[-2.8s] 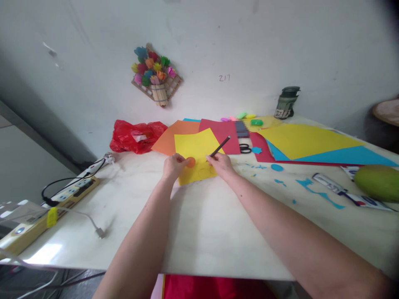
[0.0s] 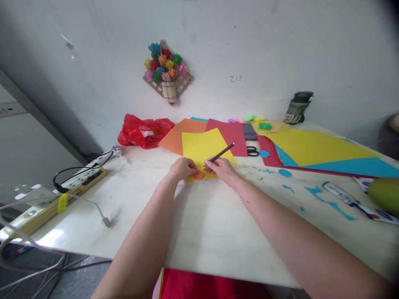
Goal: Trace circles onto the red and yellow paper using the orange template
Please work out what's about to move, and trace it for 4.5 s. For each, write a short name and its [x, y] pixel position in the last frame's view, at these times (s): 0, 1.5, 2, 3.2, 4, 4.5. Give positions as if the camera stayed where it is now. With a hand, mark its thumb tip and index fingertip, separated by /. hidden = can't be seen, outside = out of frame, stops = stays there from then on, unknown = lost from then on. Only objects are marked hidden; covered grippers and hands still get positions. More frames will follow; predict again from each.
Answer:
black pen: [220, 154] [238, 140] [209, 150] [204, 155] [200, 153] [199, 153]
left hand: [196, 171]/[195, 170] [200, 174]/[193, 160] [198, 175]/[188, 157] unknown
right hand: [206, 161]/[205, 164] [220, 143]/[219, 147] [197, 161]/[199, 166] [194, 165]/[196, 167] stops

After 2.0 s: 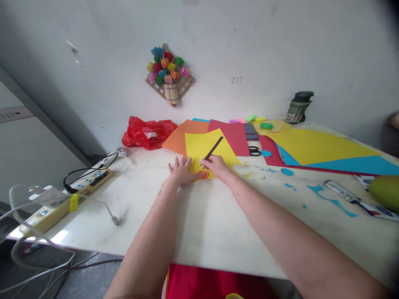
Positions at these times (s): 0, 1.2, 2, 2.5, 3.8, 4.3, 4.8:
black pen: [212, 150] [207, 156] stops

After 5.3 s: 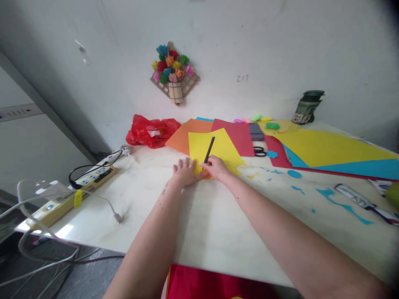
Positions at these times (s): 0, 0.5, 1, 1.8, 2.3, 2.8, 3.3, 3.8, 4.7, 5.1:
right hand: [201, 164]/[205, 167] [201, 164]/[205, 167] [202, 163]/[205, 166] [203, 163]/[207, 166] [204, 163]/[208, 167] [205, 163]/[209, 166] [207, 163]/[210, 166] [208, 163]/[210, 167] stops

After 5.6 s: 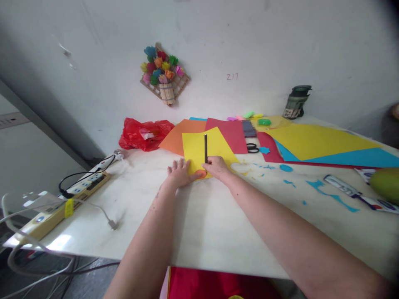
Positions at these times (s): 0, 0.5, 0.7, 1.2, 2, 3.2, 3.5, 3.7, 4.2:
right hand: [205, 165]/[208, 169] [204, 165]/[208, 169] [202, 167]/[205, 170] [202, 169]/[204, 171] [202, 166]/[205, 169] [200, 173]/[199, 174] stops

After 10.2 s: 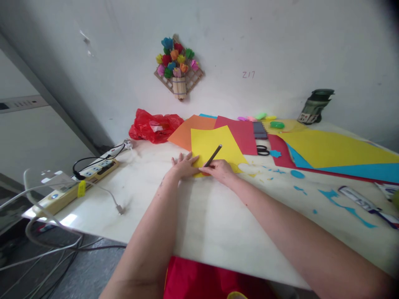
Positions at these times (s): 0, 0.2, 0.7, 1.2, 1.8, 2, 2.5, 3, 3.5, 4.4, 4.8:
black pen: [213, 157] [212, 157] [213, 157] [213, 156] [214, 157] [214, 157] [215, 157] [215, 155] [217, 153] [211, 147] [210, 151]

